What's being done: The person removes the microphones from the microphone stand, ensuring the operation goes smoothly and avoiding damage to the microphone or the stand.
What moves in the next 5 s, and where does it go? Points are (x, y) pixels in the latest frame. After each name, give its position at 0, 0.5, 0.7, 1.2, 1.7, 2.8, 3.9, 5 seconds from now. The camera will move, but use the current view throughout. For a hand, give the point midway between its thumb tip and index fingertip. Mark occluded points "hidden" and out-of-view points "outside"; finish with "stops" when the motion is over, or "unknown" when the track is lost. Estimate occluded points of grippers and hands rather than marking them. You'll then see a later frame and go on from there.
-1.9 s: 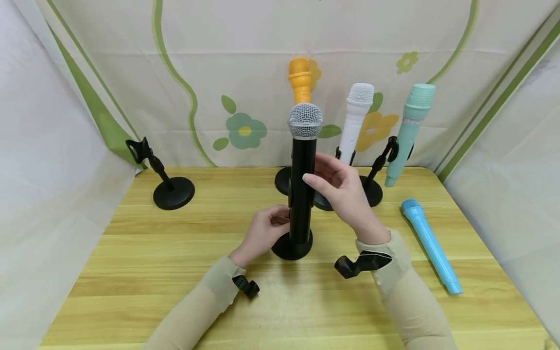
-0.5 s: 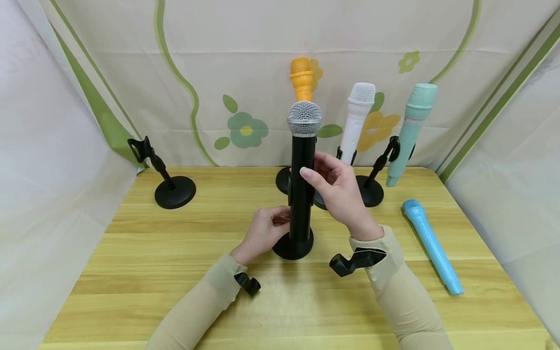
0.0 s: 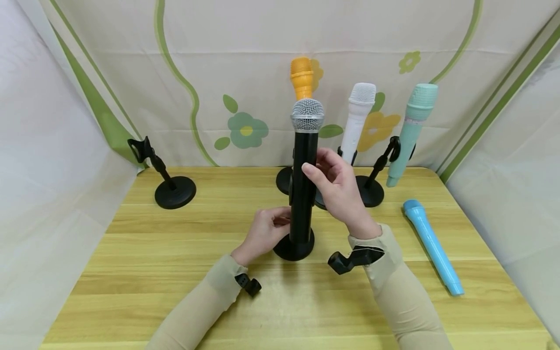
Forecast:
black microphone with silver head: (304, 170) (304, 168) (304, 168) (303, 169) (304, 168) (307, 167) (304, 160) (303, 150)
right hand: (304, 160) (304, 158) (304, 159) (303, 157) (300, 175) (303, 173) (302, 160) unknown

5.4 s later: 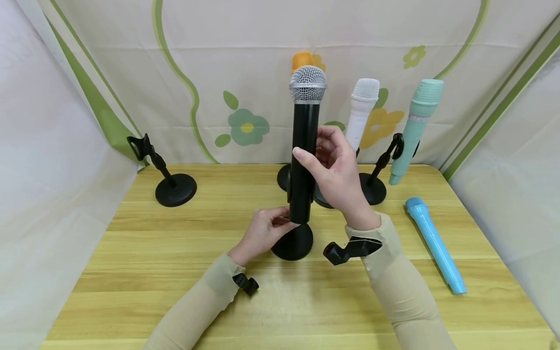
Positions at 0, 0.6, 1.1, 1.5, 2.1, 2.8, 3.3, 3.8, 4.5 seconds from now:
black microphone with silver head: (304, 144) (304, 138) (305, 134) (306, 130) (305, 130) (306, 128) (312, 128) (315, 124) (319, 122)
right hand: (303, 141) (302, 134) (304, 128) (304, 124) (303, 122) (304, 124) (309, 130) (313, 121) (319, 114)

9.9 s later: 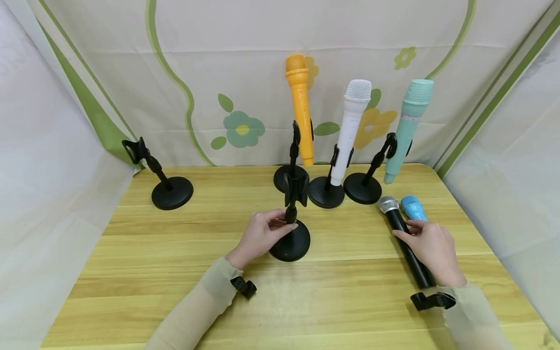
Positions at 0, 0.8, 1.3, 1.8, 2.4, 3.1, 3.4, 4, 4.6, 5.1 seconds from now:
right hand: (403, 230) (404, 228) (405, 229) (407, 228) (408, 228) (391, 210) (366, 209) (330, 196) (301, 198) (294, 196)

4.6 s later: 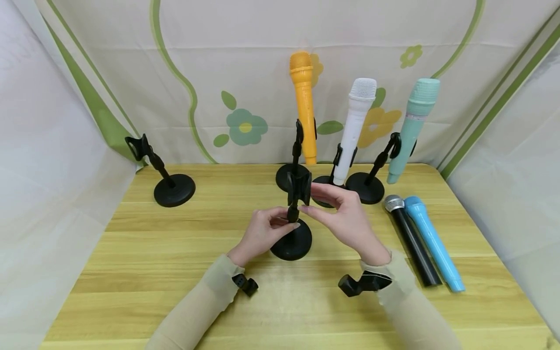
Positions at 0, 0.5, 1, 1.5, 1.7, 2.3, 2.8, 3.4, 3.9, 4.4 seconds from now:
black microphone stand: (293, 219) (293, 219) (293, 218) (293, 219) (293, 220) (293, 224) (293, 224) (293, 224) (293, 223) (276, 215)
left hand: (298, 222) (298, 222) (298, 223) (298, 223) (298, 223) (297, 223) (298, 224) (298, 223) (298, 223) (281, 212)
right hand: (304, 197) (297, 195) (297, 194) (297, 195) (297, 199) (296, 207) (295, 207) (305, 207) (308, 192) (300, 179)

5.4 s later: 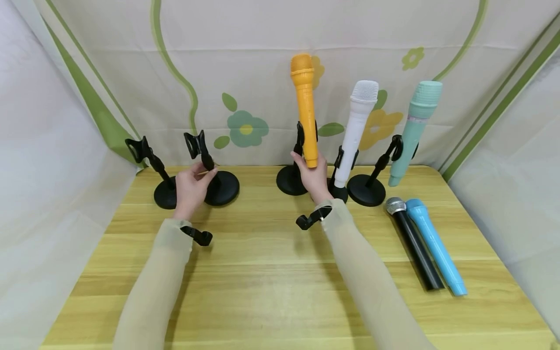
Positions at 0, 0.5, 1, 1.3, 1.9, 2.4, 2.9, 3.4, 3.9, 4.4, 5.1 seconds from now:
orange microphone: (306, 110) (305, 110) (302, 114) (305, 116) (308, 129) (311, 152) (308, 175) (306, 181) stops
black microphone stand: (297, 160) (297, 160) (293, 165) (293, 169) (295, 186) (295, 207) (293, 225) (293, 231) stops
left hand: (214, 166) (207, 166) (207, 166) (206, 166) (198, 164) (245, 194) (282, 219) (291, 223) (300, 226) stops
right hand: (298, 157) (300, 156) (293, 155) (293, 155) (297, 171) (301, 194) (302, 212) (302, 216) (326, 194) (317, 176) (303, 177)

